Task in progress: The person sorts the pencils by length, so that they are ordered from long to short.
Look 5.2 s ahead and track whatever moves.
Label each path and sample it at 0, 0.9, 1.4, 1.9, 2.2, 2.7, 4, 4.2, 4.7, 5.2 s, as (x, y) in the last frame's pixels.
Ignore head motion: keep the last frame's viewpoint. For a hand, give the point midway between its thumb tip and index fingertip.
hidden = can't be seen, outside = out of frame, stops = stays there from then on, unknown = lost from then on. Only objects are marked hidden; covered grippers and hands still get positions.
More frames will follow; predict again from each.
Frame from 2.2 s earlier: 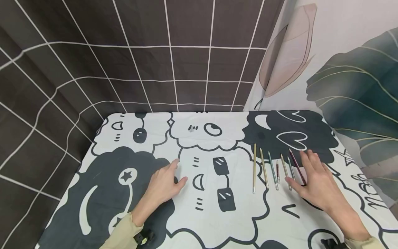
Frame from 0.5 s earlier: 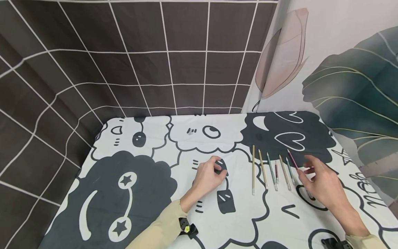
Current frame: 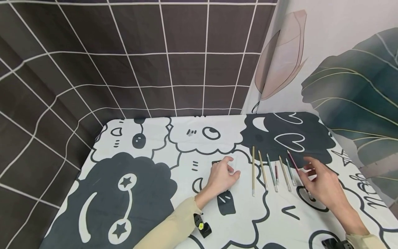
left hand: (239, 166) (252, 164) (257, 165) (258, 167) (258, 167) (257, 169) (255, 168) (255, 168) (254, 168) (250, 166)

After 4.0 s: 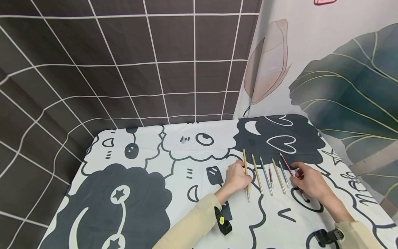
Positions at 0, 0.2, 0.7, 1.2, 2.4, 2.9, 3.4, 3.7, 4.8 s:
long yellow pencil: (246, 175) (246, 175) (245, 174) (240, 174) (226, 173) (225, 174) (220, 174) (215, 175) (203, 176)
long red pencil: (293, 176) (293, 177) (294, 177) (294, 176) (274, 171) (265, 171) (255, 171) (248, 172) (234, 173)
left hand: (249, 172) (249, 172) (248, 172) (244, 171) (230, 169) (228, 170) (224, 170) (218, 171) (205, 172)
right hand: (296, 174) (295, 174) (297, 174) (298, 173) (277, 168) (268, 168) (258, 168) (252, 169) (237, 170)

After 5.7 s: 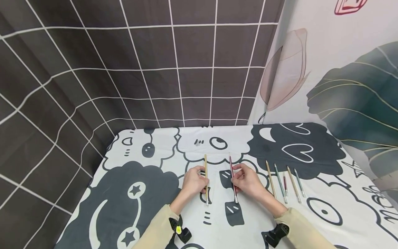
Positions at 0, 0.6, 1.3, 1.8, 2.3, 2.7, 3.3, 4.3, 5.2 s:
long yellow pencil: (206, 179) (200, 179) (194, 180) (192, 181) stops
long red pencil: (233, 178) (229, 181) (224, 181) (218, 182) (212, 182) (209, 182) (205, 181) (201, 183) (199, 183)
left hand: (208, 176) (202, 175) (196, 175) stops
right hand: (236, 176) (232, 177) (227, 178) (221, 179) (215, 179) (212, 180) (206, 180) (203, 181) (201, 181)

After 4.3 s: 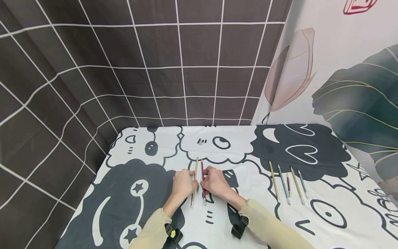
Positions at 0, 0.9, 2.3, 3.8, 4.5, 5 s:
left hand: (197, 177) (198, 177) (198, 177) (195, 169) (205, 168) (213, 169)
right hand: (205, 180) (204, 180) (203, 181) (205, 180) (212, 177) (220, 176)

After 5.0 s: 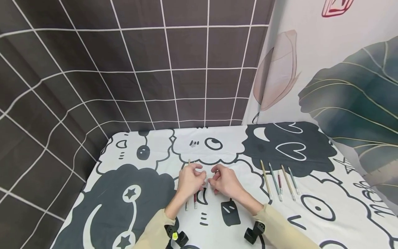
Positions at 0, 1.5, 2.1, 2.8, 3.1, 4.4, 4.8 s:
left hand: (206, 170) (222, 176) (233, 177) (245, 178) (247, 179) (261, 180) (265, 181)
right hand: (212, 177) (242, 175) (251, 175) (258, 175) (260, 175) (278, 174) (281, 175)

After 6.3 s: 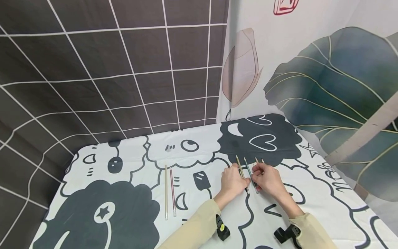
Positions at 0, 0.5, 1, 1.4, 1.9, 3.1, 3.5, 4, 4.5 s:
medium yellow pencil: (242, 174) (241, 174) (240, 174) (239, 175) (237, 175) (232, 175) (227, 176) (222, 176) (216, 177)
green pencil: (251, 176) (250, 176) (250, 175) (250, 175) (249, 175) (249, 174) (243, 174) (237, 175) (231, 177)
left hand: (247, 176) (246, 178) (244, 176) (242, 176) (241, 176) (235, 176) (230, 176) (226, 177) (220, 178)
right hand: (258, 175) (257, 175) (255, 175) (253, 175) (253, 175) (254, 175) (248, 175) (241, 174) (235, 174)

